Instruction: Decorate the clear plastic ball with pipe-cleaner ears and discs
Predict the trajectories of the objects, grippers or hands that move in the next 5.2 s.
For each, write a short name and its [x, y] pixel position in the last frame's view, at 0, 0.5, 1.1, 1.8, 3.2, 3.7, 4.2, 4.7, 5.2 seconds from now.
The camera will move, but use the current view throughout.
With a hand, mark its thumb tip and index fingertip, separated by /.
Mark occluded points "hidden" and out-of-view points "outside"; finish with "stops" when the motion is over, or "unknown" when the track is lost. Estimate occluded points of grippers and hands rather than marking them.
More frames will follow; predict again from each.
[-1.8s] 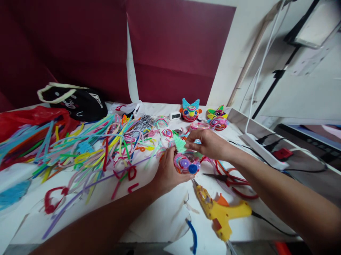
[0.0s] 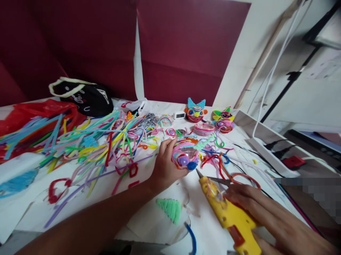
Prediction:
yellow hot glue gun: [229, 214] [216, 196] [214, 194] [213, 193] [215, 193] [220, 194] [222, 194] [217, 193] [225, 194]
left hand: [189, 167]/[179, 140] [187, 168]/[183, 142] [186, 167]/[184, 143] [186, 167]/[185, 145] [187, 168]/[187, 145] stops
right hand: [252, 230]/[232, 199] [232, 212]/[219, 182] [230, 213]/[218, 183] [229, 210]/[215, 181] [234, 212]/[218, 180] [241, 215]/[227, 184] [241, 216]/[226, 184] [237, 215]/[220, 183] [248, 218]/[233, 185]

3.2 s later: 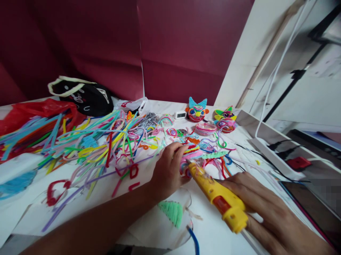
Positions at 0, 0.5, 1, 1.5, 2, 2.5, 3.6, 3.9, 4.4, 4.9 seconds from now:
clear plastic ball with pipe-cleaner face: [192, 159] [192, 160] [192, 160] [192, 160] [192, 160] [192, 160] [184, 152] [185, 154] [191, 158] [196, 164]
yellow hot glue gun: [219, 196] [224, 197] [226, 198] [221, 197] [230, 198] [229, 198] [224, 210] [220, 209] stops
left hand: [189, 170]/[189, 146] [189, 170]/[190, 147] [189, 171]/[189, 147] [189, 170]/[189, 147] [189, 170]/[190, 147] [189, 170]/[190, 147] [190, 165]/[178, 140] [192, 166]/[180, 140] [196, 175]/[185, 144] [207, 192]/[190, 146]
right hand: [238, 217]/[221, 183] [246, 219]/[231, 187] [247, 221]/[231, 188] [242, 220]/[224, 186] [254, 224]/[237, 189] [252, 225]/[238, 189] [236, 219]/[223, 198] [233, 214]/[220, 185] [197, 184]/[197, 153] [199, 191]/[199, 148]

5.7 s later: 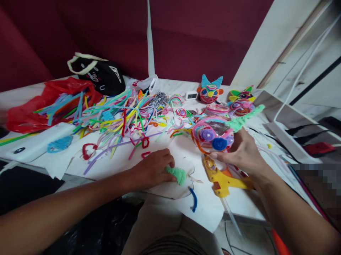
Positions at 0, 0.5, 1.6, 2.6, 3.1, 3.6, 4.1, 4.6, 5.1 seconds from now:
clear plastic ball with pipe-cleaner face: [213, 135] [215, 138] [209, 143] [207, 142] [207, 142] [207, 142] [211, 138] stops
mint green pipe-cleaner ear: [177, 174] [179, 139] [194, 120] [195, 118] [193, 120] [193, 118] [199, 113] stops
left hand: [176, 180]/[172, 170] [175, 139]/[170, 137] [194, 117]/[194, 116] [197, 121]/[194, 109] [200, 126]/[193, 110] [201, 126]/[197, 108] [204, 121]/[206, 103] stops
right hand: [208, 155]/[216, 122] [211, 157]/[219, 129] [207, 161]/[211, 132] [206, 163]/[210, 133] [205, 160]/[210, 132] [205, 161]/[210, 131] [208, 155]/[214, 127] [207, 157]/[214, 127] [207, 157]/[213, 127]

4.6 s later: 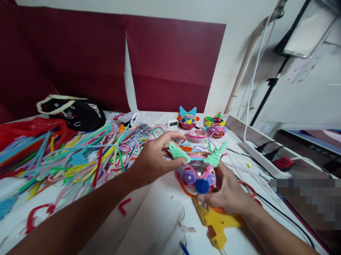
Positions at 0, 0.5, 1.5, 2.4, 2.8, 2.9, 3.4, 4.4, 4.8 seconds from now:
left hand: [185, 161]/[185, 141] [184, 161]/[184, 139] [186, 158]/[184, 133] [181, 158]/[183, 150] [181, 162]/[179, 158] [182, 163]/[180, 160] [177, 163]/[175, 163] [176, 164]/[172, 168] [175, 164]/[173, 170]

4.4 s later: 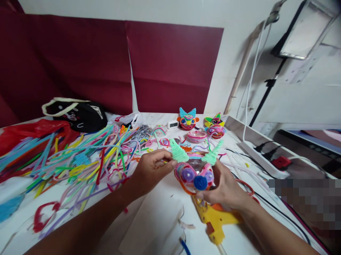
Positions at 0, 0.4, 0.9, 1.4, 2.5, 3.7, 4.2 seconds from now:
left hand: [175, 162]/[172, 167] [175, 163]/[172, 168] [174, 164]/[171, 170] [173, 164]/[170, 169] [174, 165]/[171, 170] [179, 175]/[177, 153] [185, 207]/[182, 157]
right hand: [195, 196]/[196, 155] [195, 197]/[194, 159] [194, 200]/[193, 161] [194, 197]/[192, 161] [193, 200]/[191, 162] [194, 195]/[195, 159] [189, 199]/[190, 157]

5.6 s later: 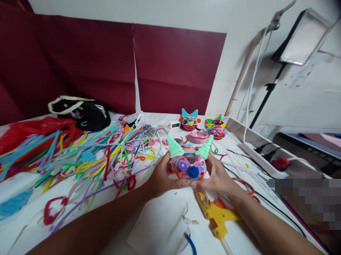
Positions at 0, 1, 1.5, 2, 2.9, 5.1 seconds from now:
clear plastic ball with pipe-cleaner face: [188, 166] [189, 168] [189, 169] [188, 167] [180, 158] hidden
mint green pipe-cleaner ear: [174, 148] [176, 150] [176, 150] [175, 150] [166, 143] hidden
left hand: [190, 185]/[183, 154] [190, 187]/[184, 155] [191, 187]/[184, 156] [190, 185]/[183, 157] [185, 169]/[174, 147] unknown
right hand: [190, 184]/[190, 154] [190, 188]/[191, 156] [191, 188]/[192, 156] [190, 188]/[191, 157] [203, 159]/[201, 156] unknown

